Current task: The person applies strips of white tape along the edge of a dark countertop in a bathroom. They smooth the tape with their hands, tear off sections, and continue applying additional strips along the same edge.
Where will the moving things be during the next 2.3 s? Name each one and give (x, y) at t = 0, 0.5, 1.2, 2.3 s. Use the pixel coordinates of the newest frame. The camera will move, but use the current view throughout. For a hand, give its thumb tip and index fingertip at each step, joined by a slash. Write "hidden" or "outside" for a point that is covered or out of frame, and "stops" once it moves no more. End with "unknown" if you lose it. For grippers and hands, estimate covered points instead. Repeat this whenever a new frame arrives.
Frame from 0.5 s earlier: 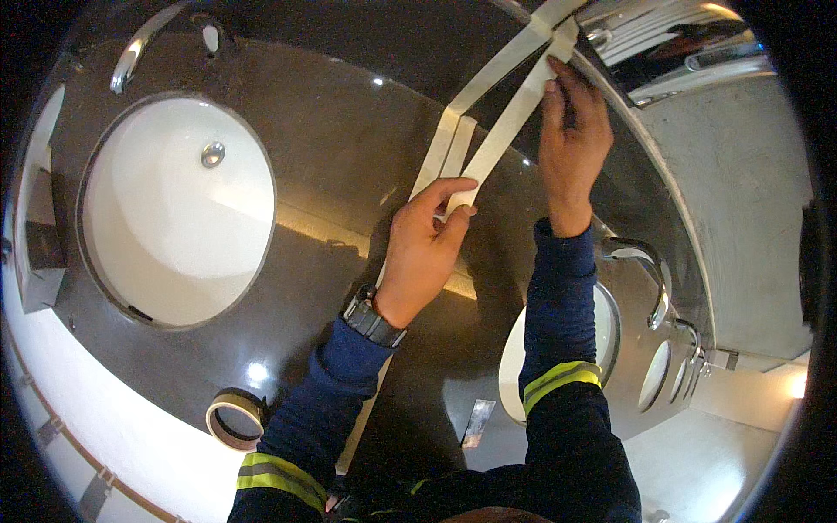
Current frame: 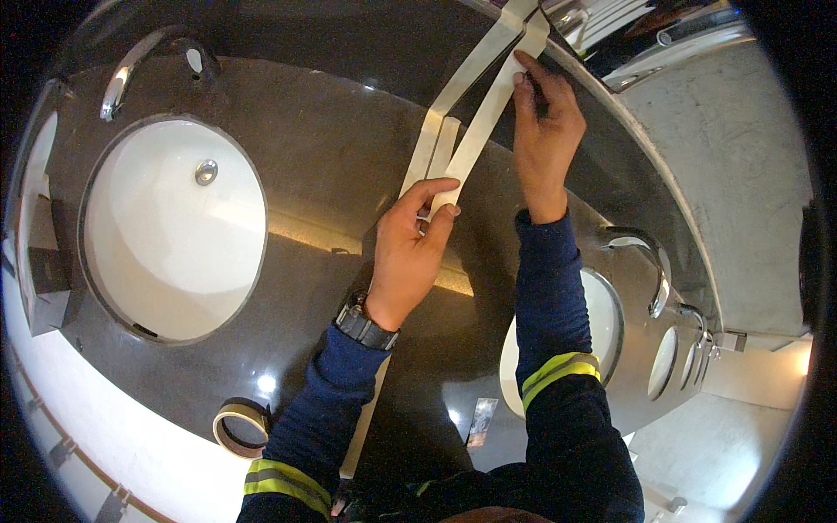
strip of white masking tape: (492, 109) (483, 113) (481, 96) (483, 90)
right hand: (520, 76)/(521, 55) (502, 93)/(503, 81) (472, 114)/(473, 101) (465, 118)/(465, 101)

